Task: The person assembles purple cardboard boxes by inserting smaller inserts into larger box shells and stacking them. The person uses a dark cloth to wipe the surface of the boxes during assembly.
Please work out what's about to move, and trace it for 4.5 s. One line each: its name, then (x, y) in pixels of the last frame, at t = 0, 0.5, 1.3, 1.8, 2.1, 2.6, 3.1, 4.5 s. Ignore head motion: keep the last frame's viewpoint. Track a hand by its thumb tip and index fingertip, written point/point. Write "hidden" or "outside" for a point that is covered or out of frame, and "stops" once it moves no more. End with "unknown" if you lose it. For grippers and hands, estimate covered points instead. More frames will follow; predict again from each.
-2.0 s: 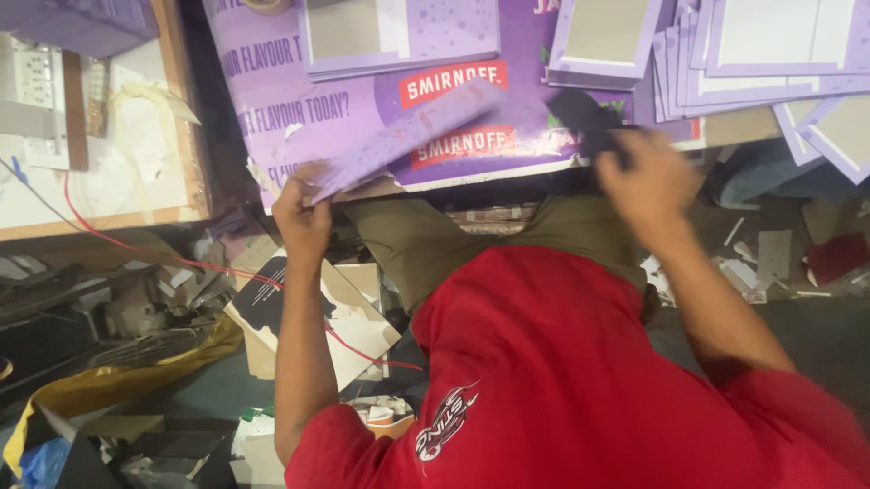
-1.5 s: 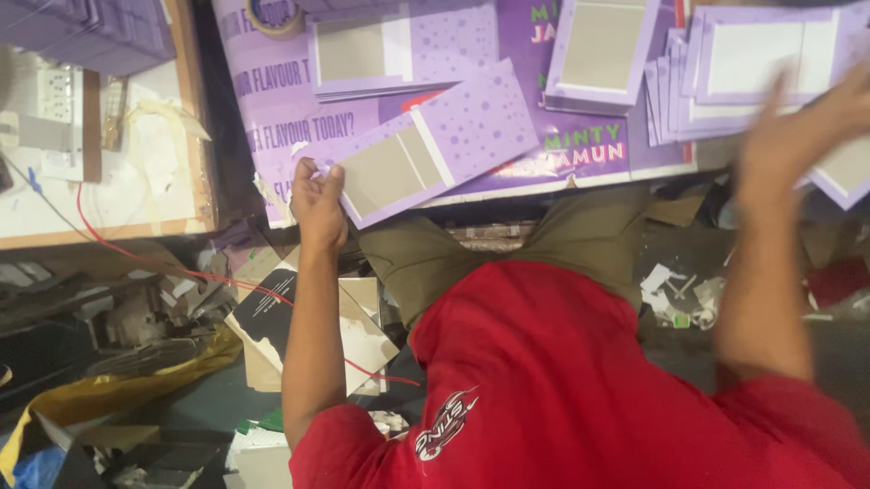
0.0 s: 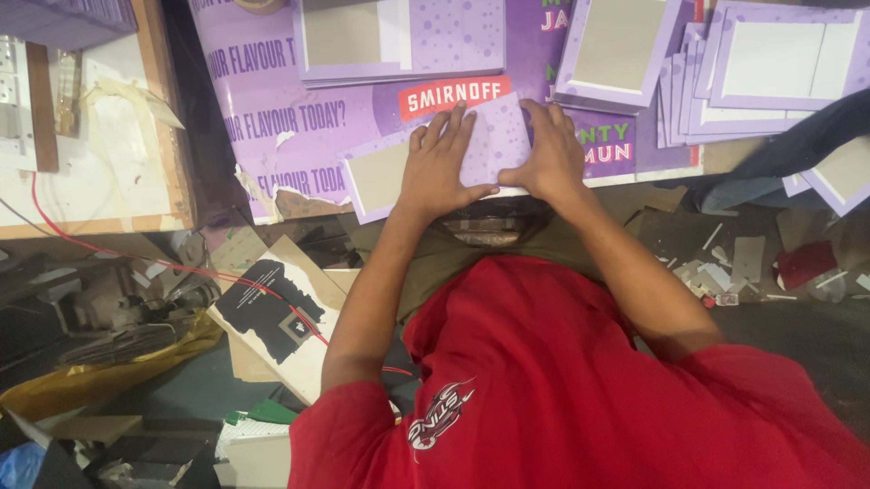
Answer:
purple dotted flat box cover: (435, 158) (436, 158) (439, 162) (440, 160) (439, 163) (431, 172) (451, 166) (419, 164)
left hand: (495, 192)/(469, 111) (492, 195)/(466, 111) (489, 194)/(463, 107) (488, 192)/(463, 111) (487, 194)/(461, 113) (481, 193)/(472, 138) (470, 176)/(457, 137) (449, 165)/(433, 123)
right hand: (504, 179)/(526, 103) (492, 137)/(519, 100) (489, 103)/(514, 97) (503, 160)/(525, 138) (508, 189)/(529, 160) (500, 167)/(509, 147) (522, 161)/(529, 140) (472, 188)/(481, 153)

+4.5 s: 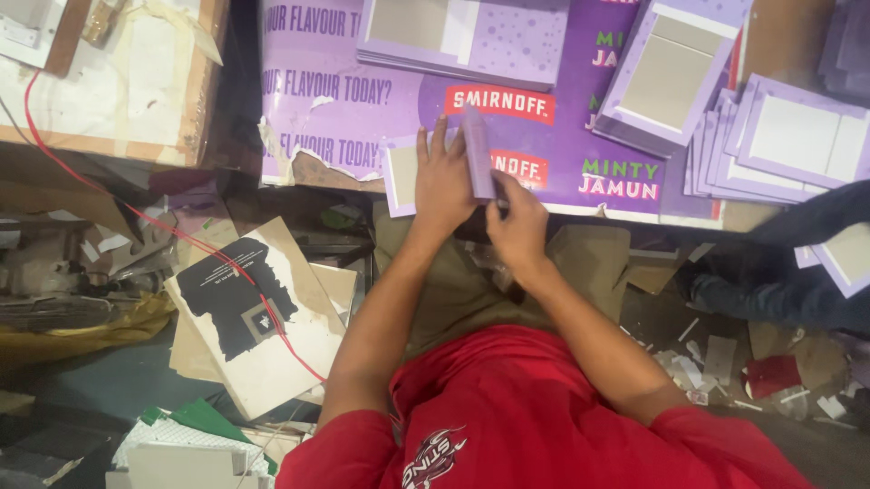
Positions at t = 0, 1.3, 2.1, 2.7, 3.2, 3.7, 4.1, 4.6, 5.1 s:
purple dotted flat box cover: (449, 166) (481, 165) (478, 162) (481, 152) (492, 146) (485, 11) (490, 13) (487, 7) (493, 5)
purple dotted flat box cover: (682, 54) (682, 54) (682, 54) (682, 54) (682, 54) (682, 54) (736, 7) outside outside
left hand: (478, 172)/(472, 130) (481, 168)/(479, 130) (478, 164)/(476, 127) (499, 177)/(475, 121) (504, 189)/(483, 128) (463, 61)/(475, 3) (480, 58)/(480, 1) (480, 53)/(481, 4) (477, 48)/outside
right hand: (494, 201)/(510, 169) (499, 200)/(517, 198) (496, 198)/(515, 199) (535, 166)/(558, 135) (544, 166)/(550, 137) (624, 88)/(683, 60) (628, 90)/(752, 79) (627, 78)/(748, 54) (685, 60)/(754, 33)

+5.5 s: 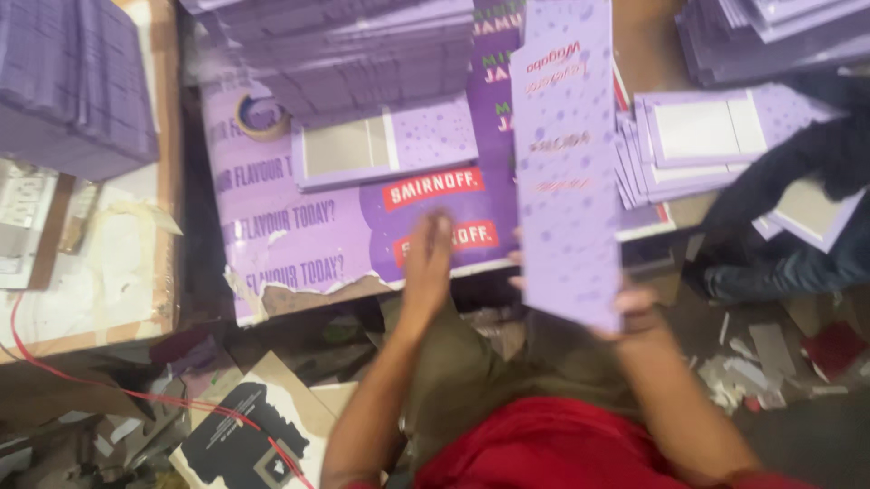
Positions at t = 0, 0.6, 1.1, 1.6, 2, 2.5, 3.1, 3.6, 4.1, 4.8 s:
dark cloth: (795, 166) (795, 166) (784, 192) (452, 268) (390, 268) (426, 239) (468, 239) (392, 260) (543, 225) hidden
purple dotted flat box cover: (568, 160) (442, 238) (430, 235) (430, 225) (439, 209) (401, 265) (364, 281) (448, 245) (414, 264) (402, 260)
left hand: (446, 230)/(446, 219) (393, 307)/(396, 301) (378, 297)/(375, 280) (356, 290)/(365, 273) (366, 284)/(375, 269) (342, 316)/(354, 308) (303, 344)/(299, 330) (394, 320)/(395, 313) (341, 315)/(340, 313) (322, 310)/(328, 301)
right hand: (619, 300)/(549, 219) (583, 258)/(594, 240) (821, 184)/(843, 164) (475, 245)/(474, 224) (387, 274)/(379, 249) (439, 229)/(441, 208) (490, 208)/(495, 194) (402, 294)/(402, 271) (548, 249)/(557, 237) (500, 252)/(507, 201)

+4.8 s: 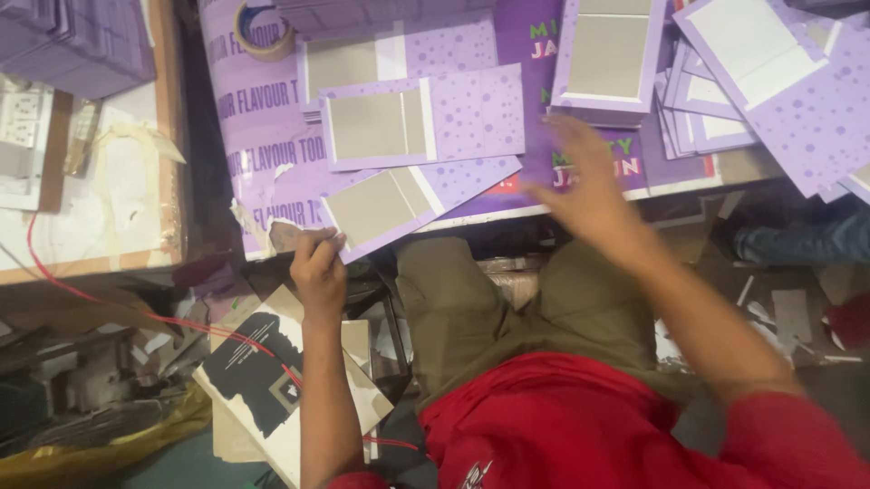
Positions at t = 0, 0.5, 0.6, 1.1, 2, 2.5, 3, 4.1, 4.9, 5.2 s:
purple dotted flat box cover: (424, 118) (394, 103) (394, 81) (410, 74) stops
purple dotted flat box cover: (421, 197) (406, 190) (408, 187) (411, 202) (425, 180) (419, 183) (404, 184) (416, 185) stops
left hand: (336, 250)/(343, 241) (330, 251)/(334, 246) (331, 253)/(335, 247) (325, 251)/(323, 251) (454, 180)/(441, 147) (423, 178)/(403, 149) (417, 177)/(404, 148) (399, 247)/(395, 154) (393, 244)/(384, 157) (394, 245)/(383, 160)
right hand: (534, 188)/(545, 127) (413, 166)/(385, 114) (403, 142)/(378, 91) (457, 179)/(494, 128) (466, 161)/(490, 129) (477, 186)/(492, 162) (442, 151)/(443, 134) (412, 150)/(423, 152) (419, 164)/(431, 164) (414, 160)/(431, 157)

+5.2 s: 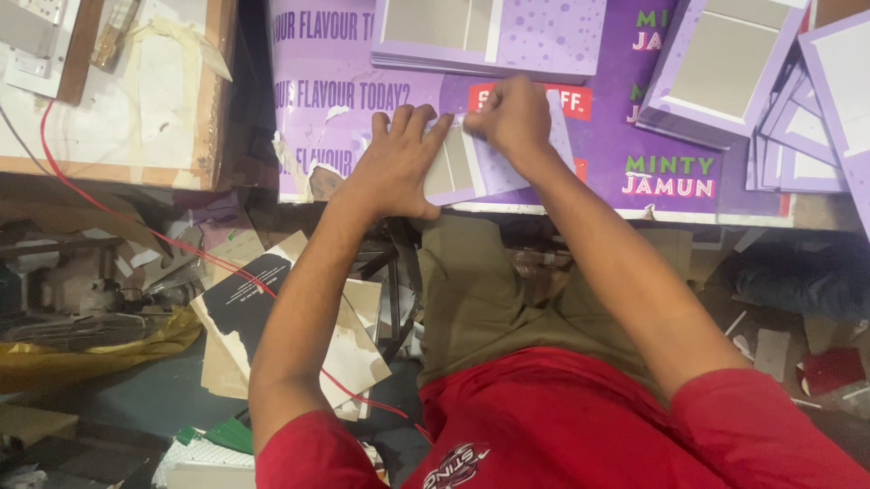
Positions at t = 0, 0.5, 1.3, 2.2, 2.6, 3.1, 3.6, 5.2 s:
purple dotted flat box cover: (466, 152) (465, 152) (525, 116) outside hidden hidden hidden hidden
small stack of purple box covers: (488, 37) (488, 37) (488, 37) (509, 11) (506, 13) (501, 79) (498, 105) outside
left hand: (430, 214)/(444, 116) (429, 215)/(438, 122) (451, 176)/(528, 80) outside outside (449, 118)/(422, 92) (443, 122)/(412, 90) outside
right hand: (471, 123)/(491, 125) (491, 201)/(505, 199) (552, 275)/(552, 266) (613, 34)/(653, 17) (584, 4)/(615, 0) (559, 102)/(632, 36) (551, 108)/(602, 68) (198, 34)/outside

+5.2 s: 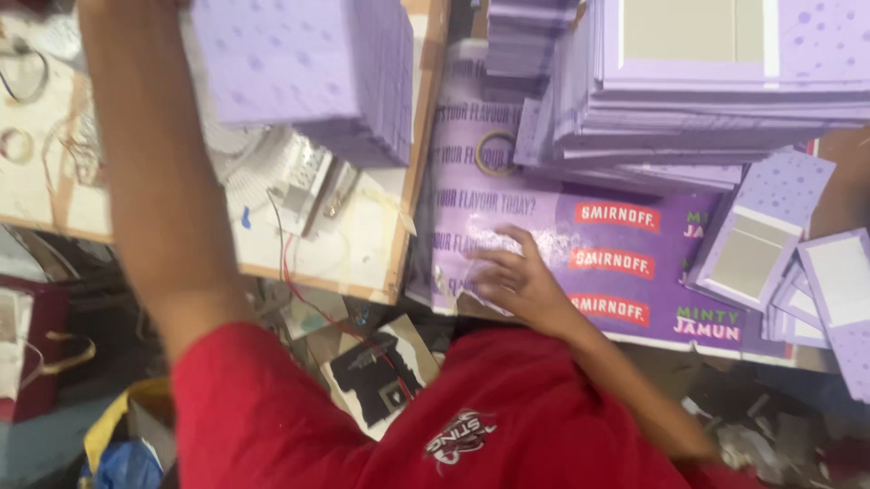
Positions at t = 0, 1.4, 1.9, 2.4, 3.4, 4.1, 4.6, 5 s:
tall stack of purple box covers: (700, 79) (700, 79) (708, 143) (701, 146) (705, 94) (694, 93) stops
left hand: outside (511, 59)/(522, 91) (538, 21)/(550, 64) (531, 34)/(561, 82) outside/(607, 27) (592, 20)/(590, 53) (634, 9)/(549, 29) (633, 20)/(559, 27)
right hand: (488, 290)/(498, 235) outside outside/(856, 207) outside/(869, 195) (862, 76)/(797, 61) (842, 45)/(784, 60) (839, 53)/(781, 68) (844, 59)/(790, 70)

